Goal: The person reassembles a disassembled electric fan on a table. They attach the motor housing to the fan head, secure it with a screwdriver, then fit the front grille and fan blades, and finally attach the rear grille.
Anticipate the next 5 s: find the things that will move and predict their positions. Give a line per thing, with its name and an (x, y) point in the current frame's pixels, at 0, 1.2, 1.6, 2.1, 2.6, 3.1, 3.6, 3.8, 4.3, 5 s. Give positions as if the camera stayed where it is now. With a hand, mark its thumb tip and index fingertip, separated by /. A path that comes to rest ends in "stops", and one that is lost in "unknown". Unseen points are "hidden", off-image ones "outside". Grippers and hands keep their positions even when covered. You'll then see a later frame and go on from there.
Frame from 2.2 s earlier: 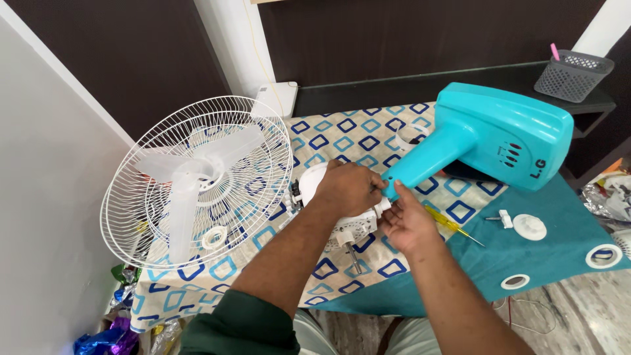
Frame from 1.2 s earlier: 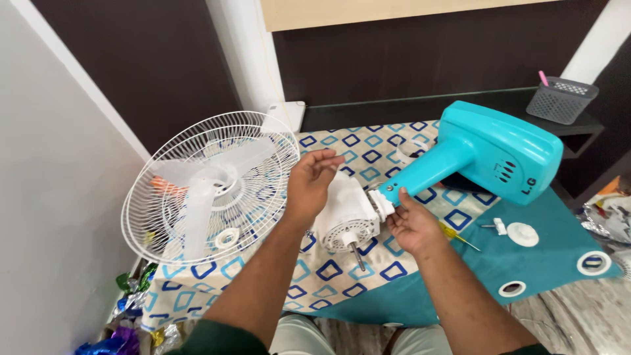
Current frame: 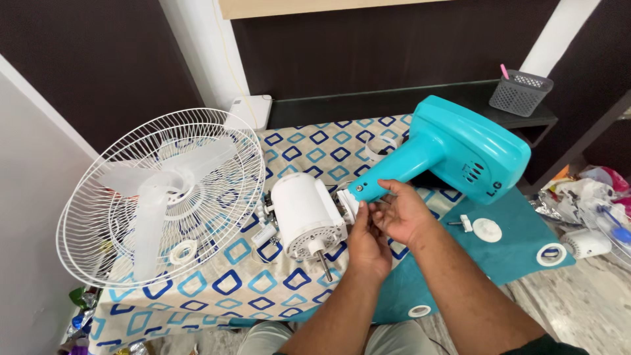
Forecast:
yellow screwdriver: (419, 228) (419, 228) (419, 228) (415, 227) (426, 193) (359, 183) (358, 183) (349, 186) (346, 189) (343, 191)
left hand: (360, 204)/(371, 207) (361, 206)/(370, 200) (357, 207)/(366, 196) (358, 208)/(367, 198) (353, 208)/(368, 197) stops
right hand: (382, 181)/(373, 190) (377, 193)/(373, 200) (437, 211)/(435, 198) (418, 239)/(417, 225) (413, 203)/(415, 191) (355, 191)/(363, 189) (357, 192)/(363, 186) stops

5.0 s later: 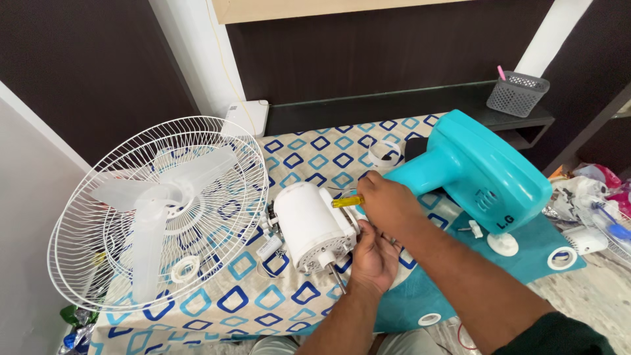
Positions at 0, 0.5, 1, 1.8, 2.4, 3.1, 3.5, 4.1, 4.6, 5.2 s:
yellow screwdriver: (352, 201) (361, 200) (370, 193) (401, 229) (410, 234) stops
right hand: (367, 201)/(368, 193) (370, 205)/(361, 195) (361, 198)/(376, 191) (420, 251)/(408, 229) (366, 201)/(364, 195) (361, 195)/(368, 190) (366, 199)/(366, 194) (367, 203)/(364, 189) (359, 198)/(360, 195) (367, 206)/(364, 196)

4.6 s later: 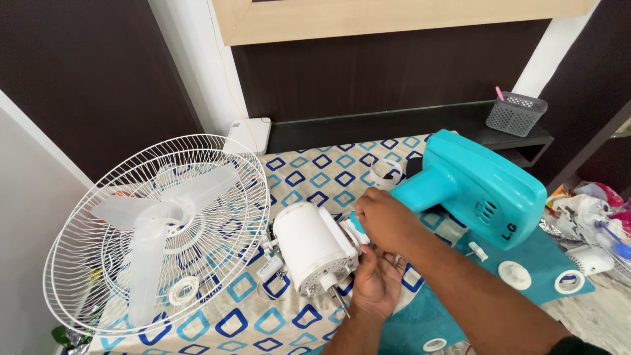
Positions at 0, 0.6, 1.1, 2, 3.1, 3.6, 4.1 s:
white wing knob bolt: (477, 250) (477, 250) (447, 236) (385, 206) (371, 215) (364, 200) hidden
right hand: (362, 218)/(363, 216) (370, 226)/(367, 217) (466, 268)/(465, 244) (384, 214)/(381, 204) (382, 224)/(362, 211) (365, 200)/(377, 213) (362, 214)/(368, 209)

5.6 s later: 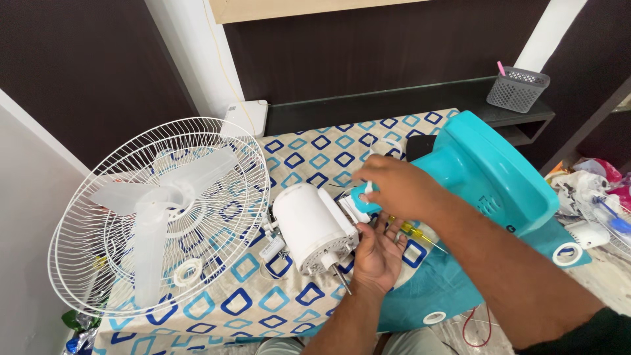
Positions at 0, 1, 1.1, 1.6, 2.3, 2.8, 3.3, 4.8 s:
teal fan stand with white motor: (440, 168) (441, 169) (442, 167) (440, 168) (442, 168) (436, 172) (442, 177) (463, 170)
white wing knob bolt: (369, 189) (369, 194) (371, 191) (368, 190) (373, 183) (378, 179) stops
left hand: (356, 225)/(383, 210) (358, 225)/(386, 209) (359, 225)/(384, 209) (358, 225)/(382, 206) (357, 226)/(382, 209) (357, 227)/(385, 205) (367, 225)/(378, 208) (329, 231)/(338, 230)
right hand: (365, 197)/(364, 185) (373, 181)/(384, 199) (374, 178)/(388, 201) (365, 193)/(376, 205) (365, 197)/(363, 184) (365, 216)/(378, 216) (426, 249)/(435, 251) (514, 193)/(546, 179)

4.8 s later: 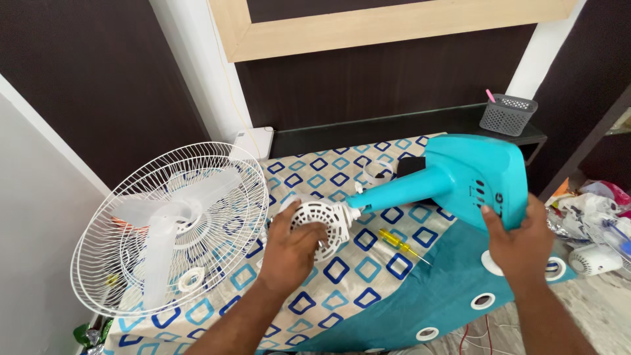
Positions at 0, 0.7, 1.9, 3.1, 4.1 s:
teal fan stand with white motor: (429, 183) (436, 195) (429, 195) stops
translucent three-blade fan propeller: (169, 214) (169, 214) (176, 212) (63, 264) (79, 249)
left hand: (314, 239)/(322, 238) (323, 176)/(319, 181) (214, 217)/(193, 204) (88, 291)/(40, 301) (107, 284)/(92, 276)
right hand: (483, 207)/(512, 193) (474, 166)/(509, 125) (368, 212)/(373, 204) (231, 243)/(249, 236) (251, 224)/(274, 213)

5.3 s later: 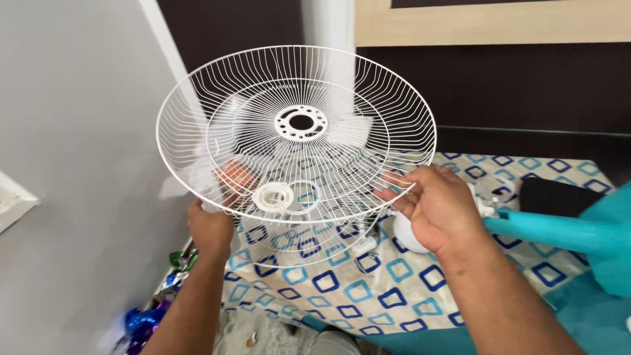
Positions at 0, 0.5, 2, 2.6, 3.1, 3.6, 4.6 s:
translucent three-blade fan propeller: (210, 173) (282, 194) (289, 187) stops
white wire rear fan grille: (301, 123) (372, 122) (428, 143) (454, 145) (463, 158) (458, 163) (447, 181)
white plastic locking ring: (273, 197) (273, 197) (320, 143) (317, 182) (321, 189) (316, 204) (318, 218)
left hand: (228, 203)/(201, 204) (305, 221)/(271, 205) (315, 136)/(310, 113) (299, 157)/(321, 174) (332, 165)/(350, 179) (322, 180)/(343, 189) (323, 196)/(344, 204)
right hand: (411, 174)/(411, 174) (494, 187)/(495, 191) (546, 227)/(544, 232) (578, 243)/(573, 243) (593, 253)/(579, 250) (597, 258)/(584, 231) (563, 267)/(555, 252)

